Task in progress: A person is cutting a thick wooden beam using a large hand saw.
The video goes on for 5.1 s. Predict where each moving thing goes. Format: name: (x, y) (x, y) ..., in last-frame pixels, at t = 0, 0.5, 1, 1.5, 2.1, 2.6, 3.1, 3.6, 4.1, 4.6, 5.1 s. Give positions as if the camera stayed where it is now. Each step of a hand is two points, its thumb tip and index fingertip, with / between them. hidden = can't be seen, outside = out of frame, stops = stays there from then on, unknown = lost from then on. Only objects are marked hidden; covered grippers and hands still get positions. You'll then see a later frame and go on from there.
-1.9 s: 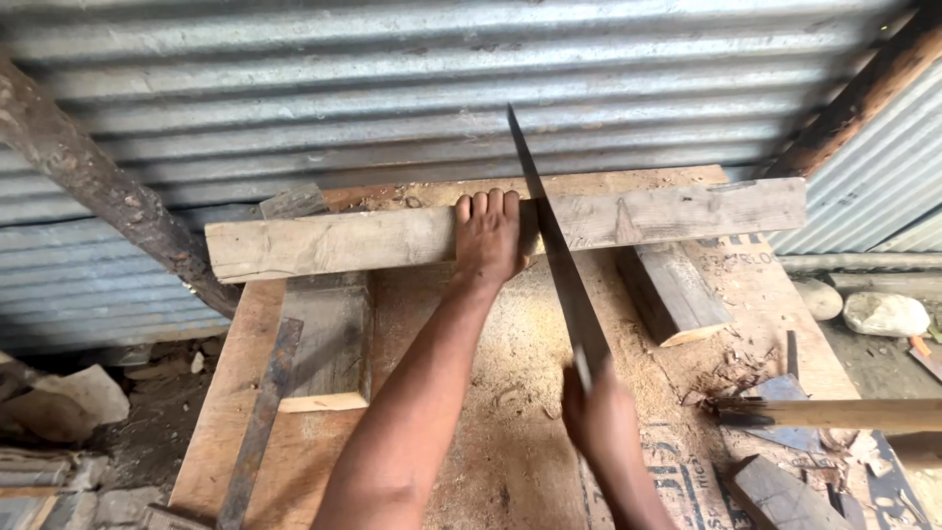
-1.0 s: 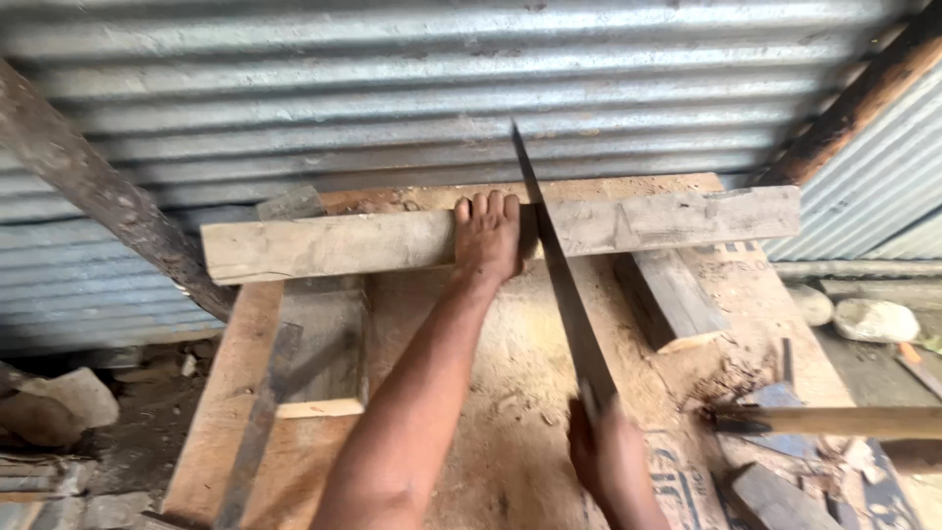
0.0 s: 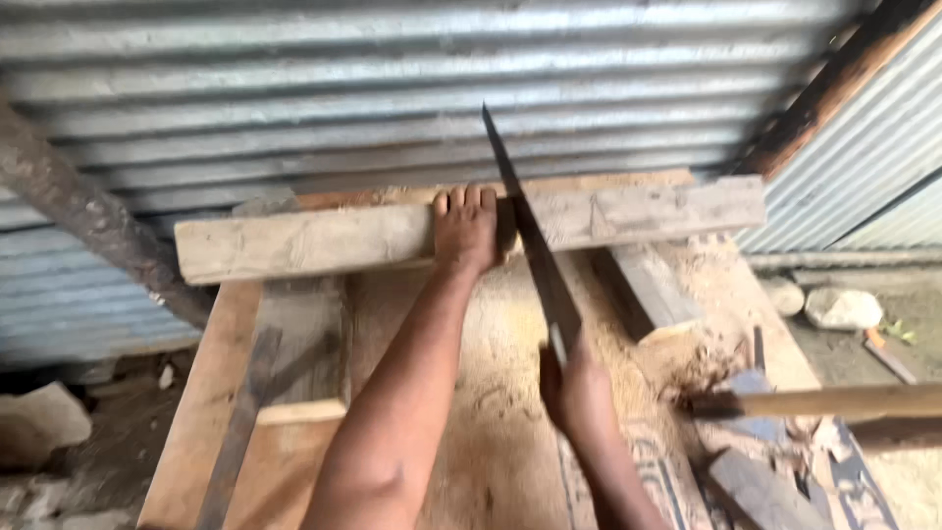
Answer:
large hand saw: (539, 259) (536, 254) (550, 284) (529, 245) (530, 251) (529, 230) (536, 253) (543, 279) (566, 320) (585, 356) (568, 336)
long thick wooden beam: (475, 230) (473, 231) (480, 233) (476, 234) (474, 238) (473, 236) (477, 238) (476, 234) (475, 238) (477, 258) (483, 254)
left hand: (507, 262)/(493, 196) (505, 263)/(491, 201) (500, 264)/(491, 202) (499, 259)/(486, 211) (500, 263)/(487, 214) (509, 266)/(491, 212) (509, 263)/(489, 206) (504, 262)/(489, 203) (517, 243)/(492, 204) (525, 294)/(498, 244) (517, 289)/(482, 199)
right hand: (550, 353)/(569, 342) (546, 345)/(564, 331) (554, 396)/(576, 386) (522, 346)/(538, 352) (530, 343)/(541, 359) (523, 317)/(530, 328) (547, 336)/(559, 319) (546, 377)/(560, 398) (584, 437)/(581, 463) (615, 486)/(615, 466) (581, 467)/(587, 488)

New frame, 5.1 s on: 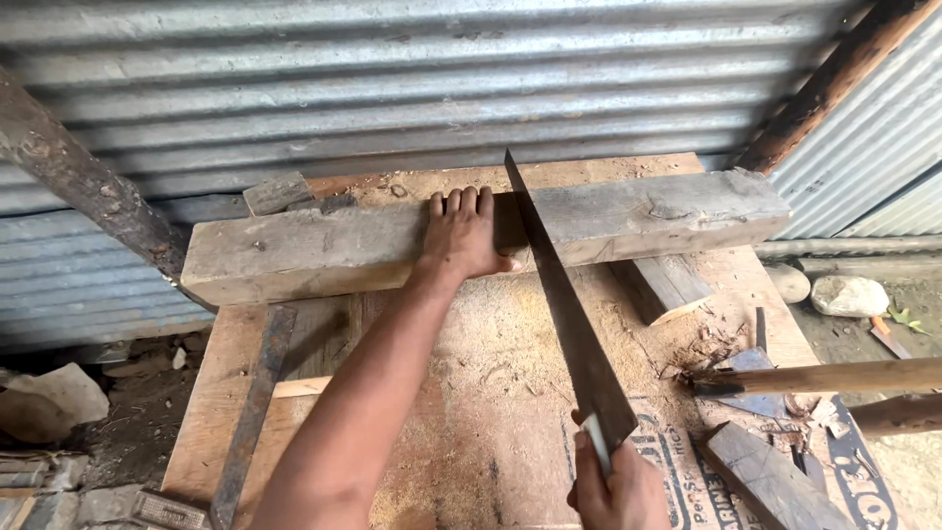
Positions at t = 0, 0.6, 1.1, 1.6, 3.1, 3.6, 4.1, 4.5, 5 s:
large hand saw: (568, 317) (548, 268) (558, 314) (546, 278) (561, 312) (531, 231) (542, 287) (548, 293) (535, 244)
long thick wooden beam: (486, 237) (480, 239) (483, 239) (488, 233) (483, 222) (479, 221) (478, 222) (469, 221) (482, 219)
left hand: (520, 272)/(485, 183) (519, 277)/(484, 190) (519, 270)/(485, 186) (519, 268)/(485, 186) (512, 264)/(488, 177) (509, 254)/(481, 180) (513, 252)/(485, 173) (514, 235)/(480, 192) (513, 243)/(478, 183)
right hand: (579, 442)/(584, 462) (556, 368)/(544, 371) (563, 429)/(561, 472) (552, 387)/(550, 420) (573, 440)/(564, 475) (523, 319)/(538, 322) (551, 392)/(552, 417) (553, 389)/(564, 410) (530, 338)/(536, 358)

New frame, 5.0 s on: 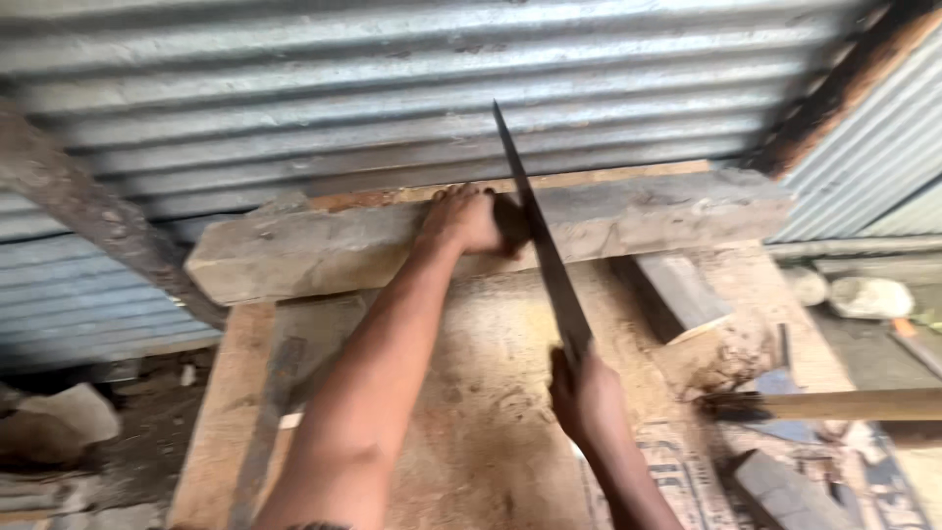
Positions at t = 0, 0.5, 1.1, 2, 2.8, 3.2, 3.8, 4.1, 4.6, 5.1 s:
large hand saw: (548, 259) (552, 261) (556, 265) (555, 290) (563, 319) (566, 306) (646, 308) (620, 325) (566, 296) (562, 265)
long thick wooden beam: (492, 234) (501, 233) (494, 231) (486, 233) (489, 236) (490, 233) (506, 279) (510, 285) (505, 280) (492, 265)
left hand: (525, 259)/(487, 197) (525, 268)/(490, 202) (523, 266)/(492, 215) (519, 271)/(490, 185) (522, 271)/(494, 187) (522, 265)/(493, 185) (541, 317)/(512, 252) (543, 304)/(513, 254) (518, 302)/(497, 269) (525, 290)/(491, 269)
right hand: (546, 357)/(553, 378) (561, 353)/(572, 354) (566, 367)/(577, 362) (575, 391)/(579, 370) (583, 433)/(588, 462) (576, 409)/(584, 391) (645, 447)/(623, 477) (628, 460)/(612, 480) (571, 428)/(560, 464) (578, 386)/(579, 419)

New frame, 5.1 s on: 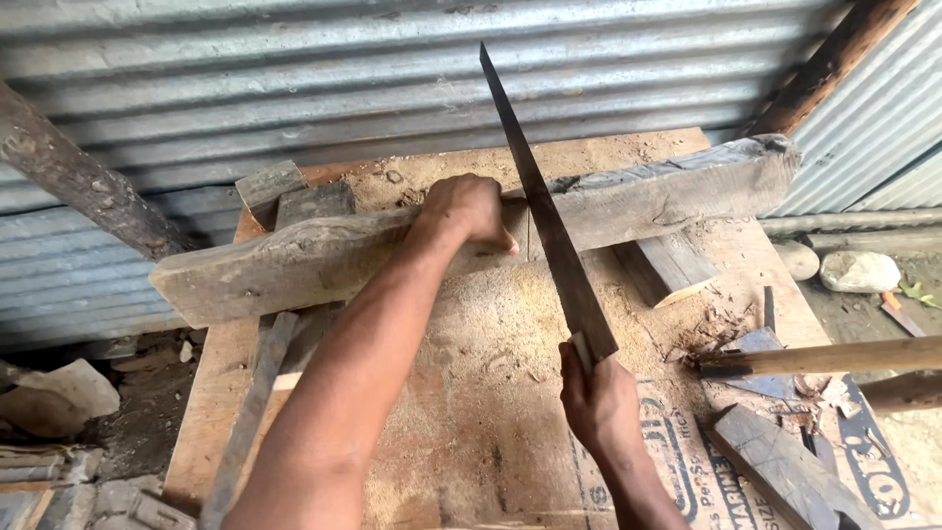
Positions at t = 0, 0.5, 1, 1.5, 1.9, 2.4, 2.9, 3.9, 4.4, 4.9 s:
large hand saw: (552, 231) (545, 220) (529, 190) (540, 242) (551, 231) (560, 264) (564, 272) (541, 212) (536, 188) (550, 241)
long thick wooden beam: (483, 231) (479, 228) (483, 208) (477, 201) (476, 203) (478, 198) (481, 198) (474, 202) (477, 205) (469, 210)
left hand: (515, 256)/(482, 236) (513, 246)/(481, 217) (495, 263)/(488, 169) (495, 242)/(482, 157) (498, 248)/(486, 158) (501, 245)/(486, 154) (498, 245)/(484, 157) (491, 233)/(484, 156) (502, 247)/(486, 161) (503, 249)/(485, 161)
right hand: (566, 349)/(566, 381) (554, 325)/(555, 349) (534, 294)/(539, 319) (558, 342)/(556, 364) (564, 336)/(568, 353) (572, 377)/(588, 441) (573, 385)/(596, 439) (549, 315)/(566, 334) (551, 288)/(568, 290) (563, 342)/(582, 376)

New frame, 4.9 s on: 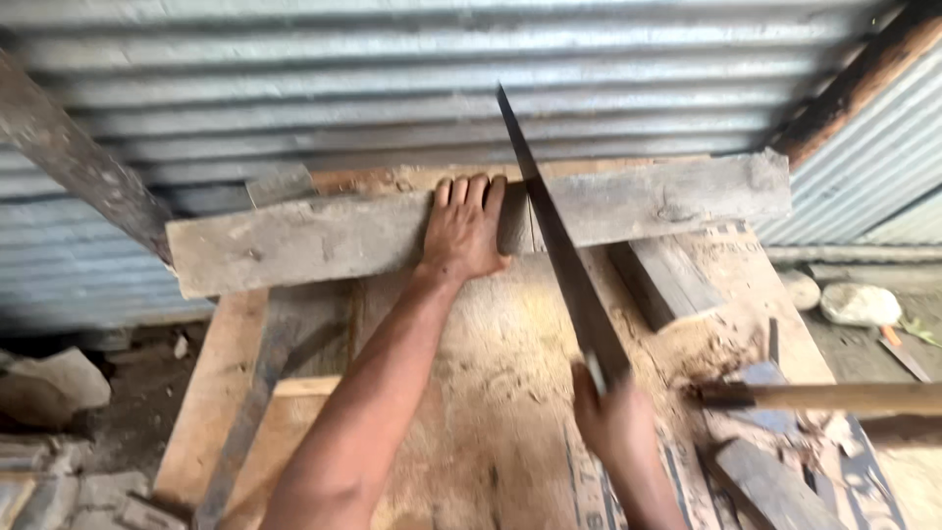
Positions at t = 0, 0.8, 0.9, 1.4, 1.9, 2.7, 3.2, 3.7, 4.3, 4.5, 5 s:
large hand saw: (564, 259) (571, 278) (583, 275) (555, 201) (568, 242) (553, 215) (556, 214) (570, 265) (572, 255) (559, 213) (574, 251)
long thick wooden beam: (483, 222) (489, 213) (488, 212) (492, 215) (486, 214) (490, 214) (492, 213) (496, 213) (499, 208) (492, 211) (498, 215)
left hand: (514, 264)/(502, 175) (515, 256)/(501, 164) (516, 257)/(503, 165) (502, 246)/(502, 173) (507, 255)/(494, 166) (506, 251)/(500, 171) (513, 257)/(499, 169) stops
right hand: (572, 363)/(588, 398) (580, 388)/(588, 442) (600, 403)/(596, 444) (560, 299)/(564, 305) (575, 337)/(582, 341) (562, 315)/(565, 335) (574, 321)/(576, 329) (581, 374)/(586, 409) (584, 363)/(596, 391) (576, 323)/(577, 335) (585, 358)/(587, 397)

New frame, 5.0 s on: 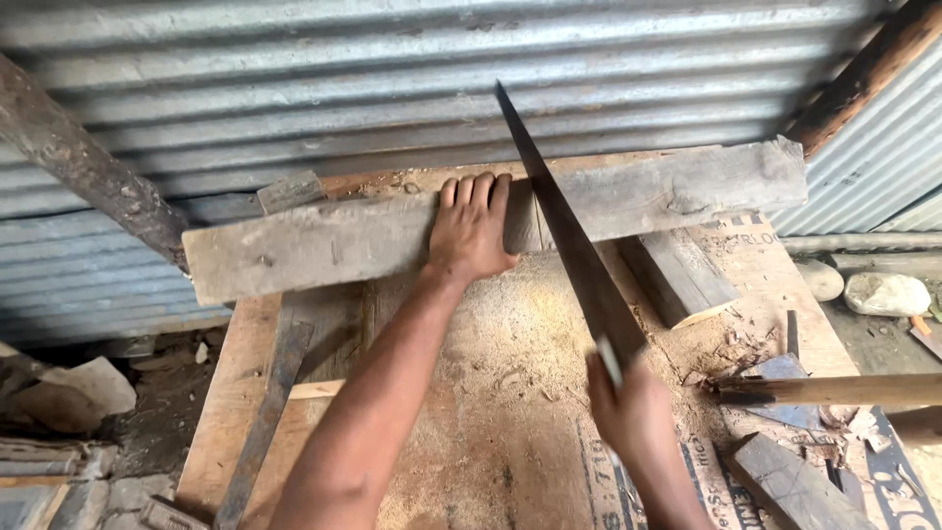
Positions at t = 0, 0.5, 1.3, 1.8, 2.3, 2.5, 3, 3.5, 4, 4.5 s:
large hand saw: (575, 253) (587, 292) (605, 331) (617, 355) (575, 266) (585, 289) (568, 258) (562, 237) (566, 254) (579, 287)
long thick wooden beam: (499, 219) (497, 215) (512, 239) (510, 249) (508, 253) (511, 249) (505, 251) stops
left hand: (517, 263)/(504, 173) (518, 259)/(502, 168) (522, 280)/(524, 208) (531, 272)/(506, 221) (526, 276)/(501, 266) (527, 276)/(496, 258) (497, 253)/(496, 268) (521, 280)/(497, 268) stops
right hand: (590, 361)/(593, 401) (600, 405)/(608, 446) unknown

